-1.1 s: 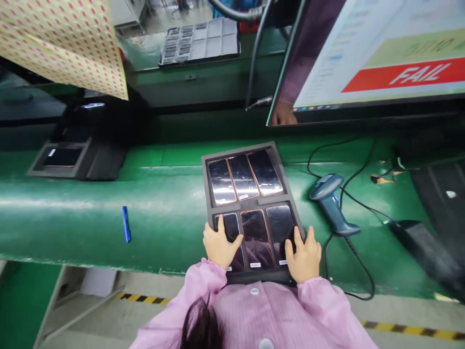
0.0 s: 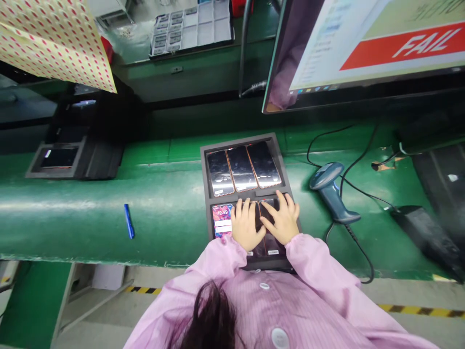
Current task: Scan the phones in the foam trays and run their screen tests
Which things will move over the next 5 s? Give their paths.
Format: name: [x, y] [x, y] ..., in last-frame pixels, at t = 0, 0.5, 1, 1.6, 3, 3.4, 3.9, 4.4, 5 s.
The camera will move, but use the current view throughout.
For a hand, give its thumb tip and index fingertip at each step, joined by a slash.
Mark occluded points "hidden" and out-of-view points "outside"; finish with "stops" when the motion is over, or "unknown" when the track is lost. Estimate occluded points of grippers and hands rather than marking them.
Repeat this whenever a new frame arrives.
left hand: [261, 226]/[255, 205] [259, 220]/[253, 201] [234, 242]/[233, 225] [222, 238]/[227, 226] [227, 169]/[216, 153] [228, 168]/[217, 152] [247, 162]/[236, 150] [249, 165]/[239, 148] [215, 201]/[220, 194]
right hand: [263, 216]/[262, 204] [266, 206]/[264, 201] [284, 254]/[280, 251] [257, 224]/[254, 213] [252, 166]/[268, 161] [260, 160]/[269, 158] [265, 157]/[269, 157] [267, 159]/[270, 154] [256, 174]/[256, 169]

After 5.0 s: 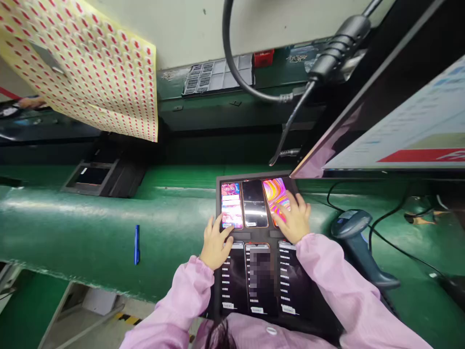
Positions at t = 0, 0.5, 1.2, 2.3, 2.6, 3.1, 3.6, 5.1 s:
left hand: [228, 236]/[233, 228] [239, 223]/[241, 210] [235, 194]/[233, 185] [231, 226]/[222, 208] [226, 227]/[228, 216] [228, 215]/[233, 205] [223, 226]/[227, 216] [213, 224]/[216, 209]
right hand: [273, 212]/[273, 205] [274, 206]/[273, 197] [330, 248]/[325, 236] [277, 244]/[269, 238] [269, 234]/[261, 227] [271, 219]/[263, 210] [269, 223]/[260, 215] [291, 244]/[301, 229]

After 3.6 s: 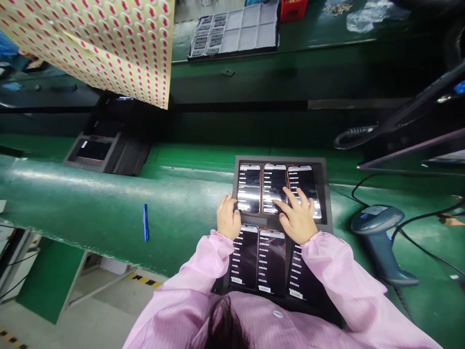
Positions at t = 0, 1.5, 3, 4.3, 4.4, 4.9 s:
left hand: [234, 211]/[238, 202] [222, 209]/[226, 194] [219, 205]/[220, 190] [215, 256]/[208, 234] [217, 247]/[208, 225] [214, 243]/[209, 222]
right hand: [283, 212]/[274, 203] [305, 235]/[317, 221] [294, 214]/[283, 204] [282, 271]/[302, 256] [283, 265]/[309, 252] [278, 269]/[302, 256]

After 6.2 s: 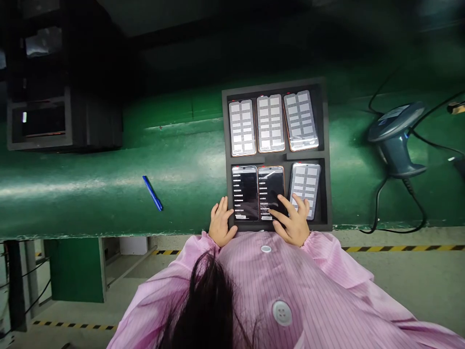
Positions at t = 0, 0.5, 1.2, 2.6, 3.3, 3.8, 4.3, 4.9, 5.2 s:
left hand: [236, 226]/[234, 211] [237, 226]/[237, 214] [234, 212]/[238, 203] [236, 198]/[238, 185] [220, 192]/[217, 178] stops
right hand: [274, 219]/[270, 213] [276, 218]/[278, 218] [277, 218]/[278, 218] [281, 216]/[280, 215] [265, 108]/[258, 99] [278, 105]/[269, 99] [282, 112]/[273, 110] [264, 122]/[255, 116] [275, 123]/[265, 118]

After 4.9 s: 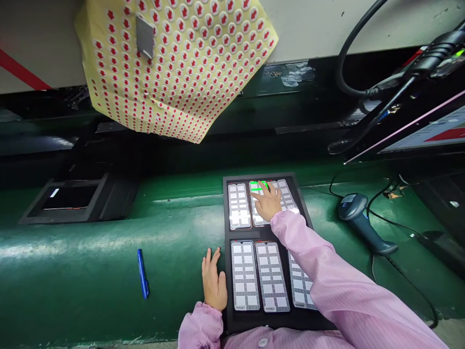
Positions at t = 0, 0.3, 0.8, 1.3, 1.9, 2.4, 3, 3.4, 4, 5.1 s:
right hand: [258, 201]/[250, 195] [267, 203]/[259, 197] [276, 205]/[267, 201] [261, 209]/[253, 204] [273, 212]/[263, 207] [281, 215]/[271, 211] [265, 222]/[256, 217] [267, 230]/[255, 223] [284, 228]/[272, 223] [270, 187]/[263, 183]

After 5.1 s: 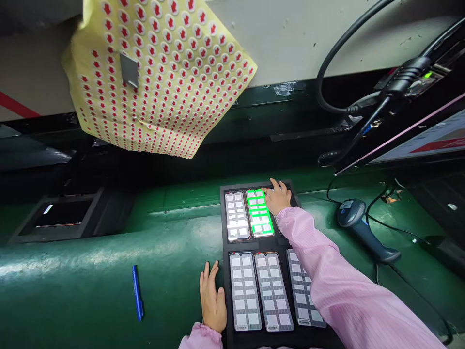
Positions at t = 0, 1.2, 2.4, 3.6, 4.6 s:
right hand: [268, 196]/[260, 191] [263, 233]/[251, 225] [266, 215]/[257, 207] [277, 199]/[269, 190] [288, 203]/[279, 196]

